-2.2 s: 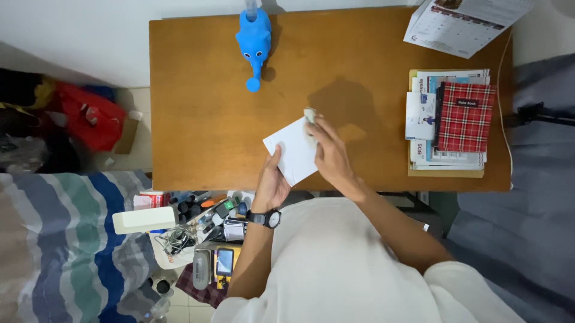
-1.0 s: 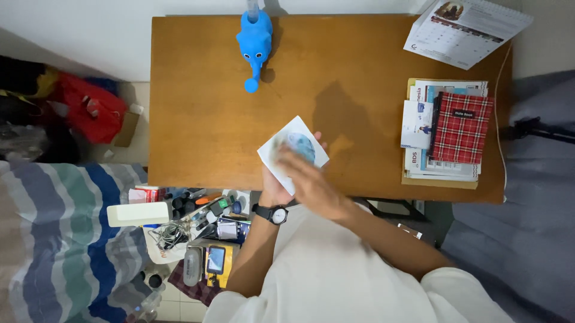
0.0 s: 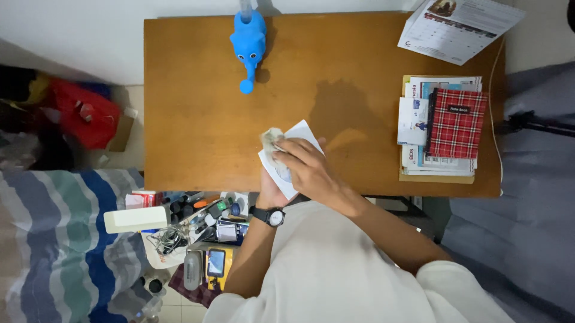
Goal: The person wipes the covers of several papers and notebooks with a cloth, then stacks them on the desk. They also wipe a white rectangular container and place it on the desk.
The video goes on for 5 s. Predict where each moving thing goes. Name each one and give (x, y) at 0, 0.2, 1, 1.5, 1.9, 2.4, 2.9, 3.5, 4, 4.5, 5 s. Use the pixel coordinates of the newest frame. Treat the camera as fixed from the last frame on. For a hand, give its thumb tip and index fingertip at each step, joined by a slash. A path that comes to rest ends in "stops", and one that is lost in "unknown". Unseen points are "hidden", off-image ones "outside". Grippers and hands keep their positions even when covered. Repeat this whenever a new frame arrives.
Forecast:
white paper CD sleeve: (292, 159) (288, 162) (293, 158) (283, 154) (282, 154) (300, 138) (308, 136) (302, 154) (272, 141) (263, 149) (268, 147)
crumpled beige cloth: (274, 145) (300, 120) (291, 129) (303, 143) (291, 152) (335, 157) (284, 154) (298, 119) (288, 133) (270, 131) (299, 144)
left hand: (258, 141)/(295, 126) (261, 142)/(299, 128) (271, 142)/(305, 129) (273, 141)/(301, 130) (277, 141)/(300, 132) (290, 139)/(285, 128) (295, 157)/(292, 148) (297, 158)/(295, 150) (268, 152)/(266, 145) (260, 158)/(259, 152) (257, 153)/(258, 151)
right hand: (290, 154)/(276, 151) (307, 138)/(292, 132) (315, 146)/(305, 135) (309, 159)/(296, 152) (309, 176)/(291, 158) (318, 147)/(323, 153) (299, 149)/(282, 147) (310, 136)/(294, 123) (296, 154)/(277, 143) (273, 151)/(256, 142) (307, 151)/(301, 132)

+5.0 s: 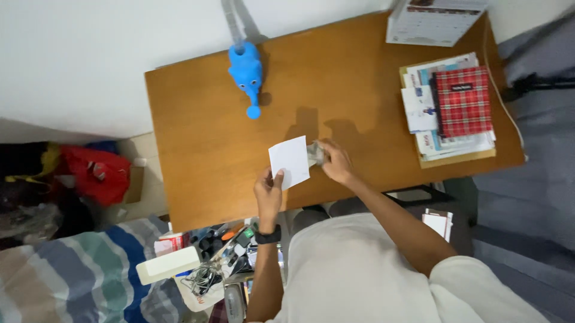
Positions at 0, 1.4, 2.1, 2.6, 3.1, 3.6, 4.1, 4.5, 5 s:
white paper CD sleeve: (289, 162) (403, 112) (399, 113) (414, 110) stops
red plaid notebook: (462, 101) (462, 101) (471, 93) (462, 98) (456, 100) stops
left hand: (281, 171)/(281, 169) (401, 110)/(392, 106) (399, 109)/(387, 107) (413, 105)/(395, 96) (415, 107)/(396, 97) (410, 116)/(393, 107) (369, 214)/(367, 208) (361, 273)/(362, 264) (409, 262)/(405, 257)
right hand: (327, 158)/(317, 141) (440, 112)/(456, 97) (455, 102)/(467, 82) (446, 112)/(457, 92) (441, 113)/(453, 97) (451, 113)/(460, 104) (422, 213)/(417, 210) (419, 285)/(414, 280) (434, 271)/(431, 265)

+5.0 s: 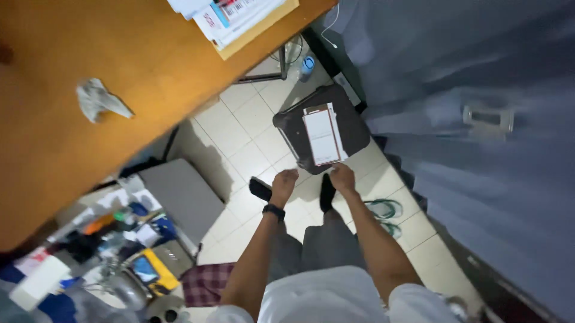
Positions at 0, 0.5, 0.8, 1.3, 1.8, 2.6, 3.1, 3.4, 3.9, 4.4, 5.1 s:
crumpled beige cloth: (99, 100) (99, 100) (99, 100) (99, 100) (99, 100) (86, 95) (52, 174) outside outside outside outside
red and white rectangular card: (322, 136) (320, 133) (317, 131) (317, 133) (302, 151) (41, 203) outside outside outside outside outside
left hand: (296, 172)/(295, 169) (321, 151)/(308, 149) (320, 152)/(310, 146) (315, 154)/(309, 142) (284, 157)/(283, 153) (28, 197)/(73, 168) outside/(14, 128) outside outside outside outside
right hand: (333, 170)/(333, 166) (329, 151)/(334, 141) (322, 152)/(332, 145) (320, 150)/(329, 149) (314, 158)/(319, 157) (83, 110)/(73, 89) (52, 181)/(22, 185) (1, 135)/outside outside outside outside

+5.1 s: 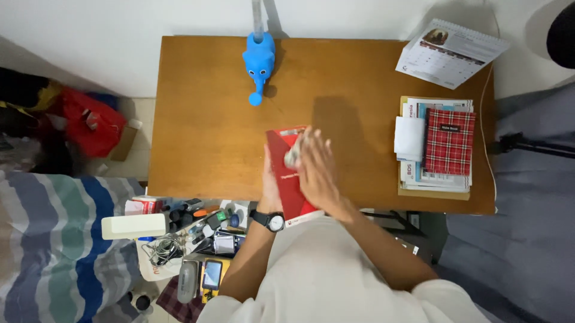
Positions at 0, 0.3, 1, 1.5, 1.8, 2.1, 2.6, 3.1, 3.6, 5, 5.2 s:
crumpled beige cloth: (296, 153) (274, 185) (345, 150) (318, 140) (319, 142) (317, 148) (302, 159) (361, 136) (356, 125) (317, 165) (313, 158)
red and white rectangular card: (294, 177) (287, 167) (319, 182) (312, 187) (305, 171) (296, 160) (319, 175) (308, 147) (312, 170) (268, 144) (264, 139)
left hand: (266, 144)/(300, 134) (259, 145)/(295, 137) (314, 182)/(312, 186) (314, 178)/(317, 173) (292, 161)/(295, 154) (287, 152)/(288, 147) (299, 163)/(295, 165) (283, 154)/(281, 155) (306, 161)/(304, 164) (257, 143)/(258, 140) (256, 143)/(251, 136)
right hand: (296, 163)/(299, 143) (274, 205)/(270, 171) (332, 167)/(338, 165) (324, 152)/(317, 130) (323, 156)/(317, 137) (318, 156)/(315, 137) (299, 164)/(309, 153) (340, 130)/(345, 137) (342, 116)/(335, 128) (315, 165)/(316, 174) (316, 167)/(306, 155)

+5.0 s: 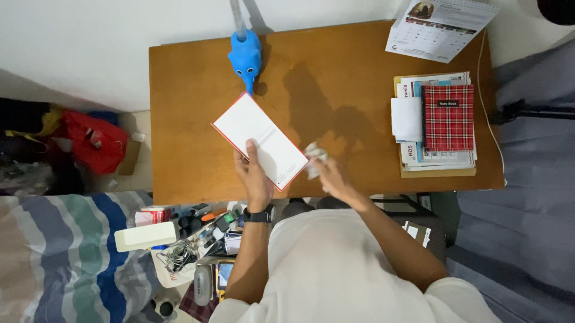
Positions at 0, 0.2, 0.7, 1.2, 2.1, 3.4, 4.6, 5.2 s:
crumpled beige cloth: (314, 157) (307, 150) (289, 154) (301, 135) hidden (304, 154) stops
red and white rectangular card: (261, 142) (257, 138) (255, 142) (278, 158) (300, 144) (452, 110) (448, 132) (448, 132)
left hand: (250, 141)/(251, 139) (250, 142)/(244, 136) (256, 149)/(244, 140) (267, 156)/(267, 147) (294, 143)/(294, 141) (436, 126)/(437, 115) outside (392, 290)/(389, 292)
right hand: (312, 157)/(314, 166) (311, 159)/(299, 148) (301, 171)/(280, 156) (299, 144)/(290, 123) (323, 151)/(322, 149) (455, 129)/(462, 119) (387, 229)/(391, 222) (390, 287)/(391, 281)

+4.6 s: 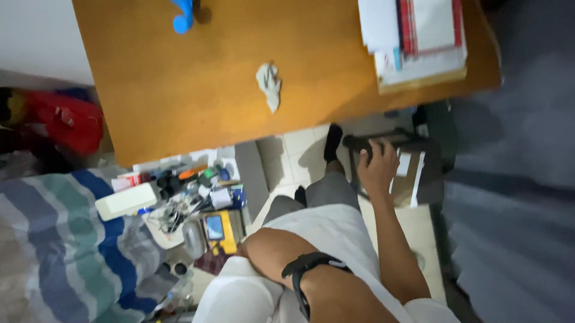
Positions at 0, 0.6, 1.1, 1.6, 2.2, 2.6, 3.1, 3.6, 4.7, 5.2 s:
crumpled beige cloth: (269, 84) (269, 84) (269, 84) (269, 84) (269, 84) (269, 84) (269, 84) (269, 84) (262, 70) (224, 48)
brown envelope with white papers: (406, 178) (406, 178) (406, 178) (400, 170) (397, 171) (401, 175) (403, 182) (343, 195) (247, 126) (241, 91)
left hand: outside (368, 210)/(366, 213) (394, 194)/(389, 186) (397, 194)/(394, 187) (391, 203)/(390, 184) (394, 204)/(397, 189) (383, 187)/(375, 184) (332, 183)/(344, 185) (237, 122)/(243, 122) (226, 77)/(241, 80)
right hand: (364, 151)/(369, 143) (380, 214)/(381, 209) (401, 197)/(409, 195) (397, 193)/(403, 192) (398, 190)/(405, 189) (398, 192)/(405, 195) (402, 199)/(407, 201) (358, 207)/(366, 207) (264, 88)/(259, 72) (239, 70)/(214, 56)

